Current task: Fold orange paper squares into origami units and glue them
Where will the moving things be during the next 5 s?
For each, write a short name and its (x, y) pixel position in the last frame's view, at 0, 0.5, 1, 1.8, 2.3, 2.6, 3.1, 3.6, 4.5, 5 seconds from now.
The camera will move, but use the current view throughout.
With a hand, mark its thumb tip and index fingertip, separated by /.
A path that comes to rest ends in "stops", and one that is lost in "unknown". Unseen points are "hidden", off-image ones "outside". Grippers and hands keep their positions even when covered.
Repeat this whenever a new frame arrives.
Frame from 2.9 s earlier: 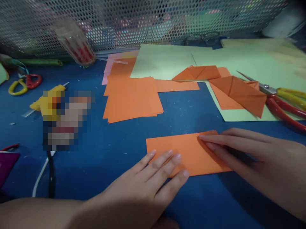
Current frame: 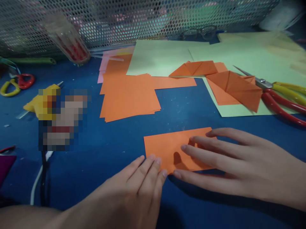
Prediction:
orange paper square: (183, 151) (184, 152) (186, 155) (185, 159) (173, 155) (168, 148) (164, 144) (165, 144) (166, 144) (167, 143)
left hand: (154, 193)/(163, 174) (155, 199)/(162, 174) (158, 198)/(163, 180) (161, 172)/(170, 145) (166, 205)/(162, 193) (176, 200)/(153, 193) (162, 216)/(178, 186) (181, 219)/(189, 192) (192, 220)/(205, 195) (191, 222)/(207, 197)
right hand: (206, 158)/(173, 171) (236, 161)/(193, 168) (260, 171)/(228, 154) (197, 169)/(188, 140) (211, 195)/(181, 209) (188, 180)/(187, 177) (178, 160)/(197, 175) (177, 158)/(193, 169) stops

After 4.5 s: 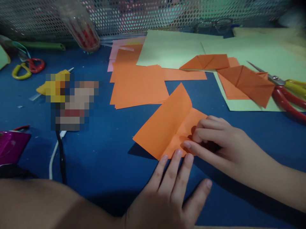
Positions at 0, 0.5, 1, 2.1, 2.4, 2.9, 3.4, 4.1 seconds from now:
orange paper square: (176, 129) (177, 129) (176, 128) (177, 127) (176, 127) (177, 127) (172, 131) (190, 123)
left hand: (197, 195)/(211, 175) (196, 197)/(213, 177) (196, 200)/(211, 176) (187, 192)/(209, 174) (187, 192)/(209, 175) (187, 189)/(207, 174) (185, 189)/(200, 167) (210, 222)/(229, 197)
right hand: (186, 140)/(202, 153) (185, 139)/(202, 152) (185, 138)/(203, 153) (189, 145)/(180, 150) (185, 145)/(177, 147) (212, 146)/(187, 137) (160, 134)/(138, 110) (189, 90)/(182, 83)

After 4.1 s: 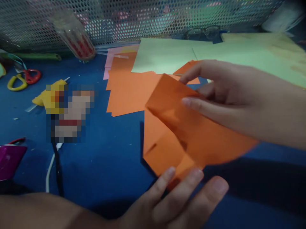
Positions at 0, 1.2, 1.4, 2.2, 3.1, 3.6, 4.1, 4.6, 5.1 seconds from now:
orange paper square: (184, 130) (188, 173) (188, 173) (189, 172) (189, 173) (189, 173) stops
left hand: outside/(225, 203) (173, 153)/(171, 147) (171, 153)/(174, 143) (174, 151)/(179, 128) (175, 155)/(178, 135) (173, 160)/(181, 138) (174, 159)/(181, 137) (176, 162)/(177, 139) (186, 181)/(179, 142)
right hand: (180, 100)/(174, 93) (206, 149)/(183, 144) (205, 151)/(180, 145) (205, 154)/(178, 145) (199, 157)/(177, 145) (198, 155)/(180, 144) (199, 151)/(191, 152) (222, 158)/(203, 157) (241, 176)/(230, 152)

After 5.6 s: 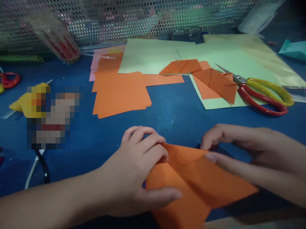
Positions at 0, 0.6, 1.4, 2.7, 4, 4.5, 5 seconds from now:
orange paper square: (189, 180) (189, 156) (181, 159) (170, 153) stops
left hand: (181, 194)/(165, 162) (175, 201)/(180, 174) (179, 205)/(182, 179) (174, 192)/(179, 165) (172, 212)/(186, 162) (175, 208)/(182, 153) (165, 158)/(165, 129)
right hand: (200, 153)/(202, 154) (192, 136)/(175, 104) (195, 129)/(182, 104) (191, 142)/(175, 145) (196, 148)/(173, 142) (195, 146)/(174, 143) (196, 143)/(173, 143)

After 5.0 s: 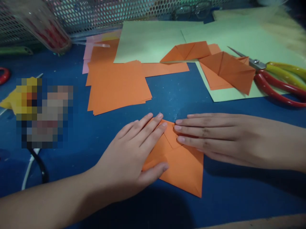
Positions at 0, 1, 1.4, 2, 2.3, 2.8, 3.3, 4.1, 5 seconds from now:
orange paper square: (172, 152) (172, 152) (172, 151) (172, 150) (172, 151) (172, 151) (171, 152) (171, 152) (181, 141)
left hand: (167, 160)/(166, 127) (160, 154)/(158, 123) (163, 155)/(162, 127) (166, 152)/(162, 126) (166, 153)/(161, 126) (165, 153)/(161, 128) (166, 156)/(161, 127) (163, 156)/(161, 128) (143, 144)/(155, 130)
right hand: (204, 144)/(175, 142) (207, 144)/(174, 145) (205, 146)/(181, 145) (214, 137)/(188, 135) (215, 133)/(197, 138) (201, 132)/(183, 129) (180, 156)/(162, 122) (200, 134)/(204, 139) (215, 198)/(183, 182)

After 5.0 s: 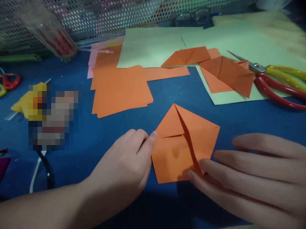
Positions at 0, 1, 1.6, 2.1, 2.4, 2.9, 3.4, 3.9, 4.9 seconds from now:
orange paper square: (182, 144) (179, 125) (178, 122) stops
left hand: (146, 147)/(157, 133) (149, 151)/(159, 150) (149, 152)/(170, 142) (159, 169)/(164, 144) (163, 168)/(164, 145) (157, 165)/(169, 147) (155, 167)/(167, 148) (159, 167)/(166, 147) (161, 171)/(173, 151)
right hand: (216, 200)/(185, 183) (196, 145)/(200, 145) (192, 138)/(211, 142) (189, 134)/(209, 142) (188, 136)/(207, 142) (189, 136)/(210, 143) (191, 140)/(208, 143) (186, 137)/(212, 146) (189, 134)/(210, 141)

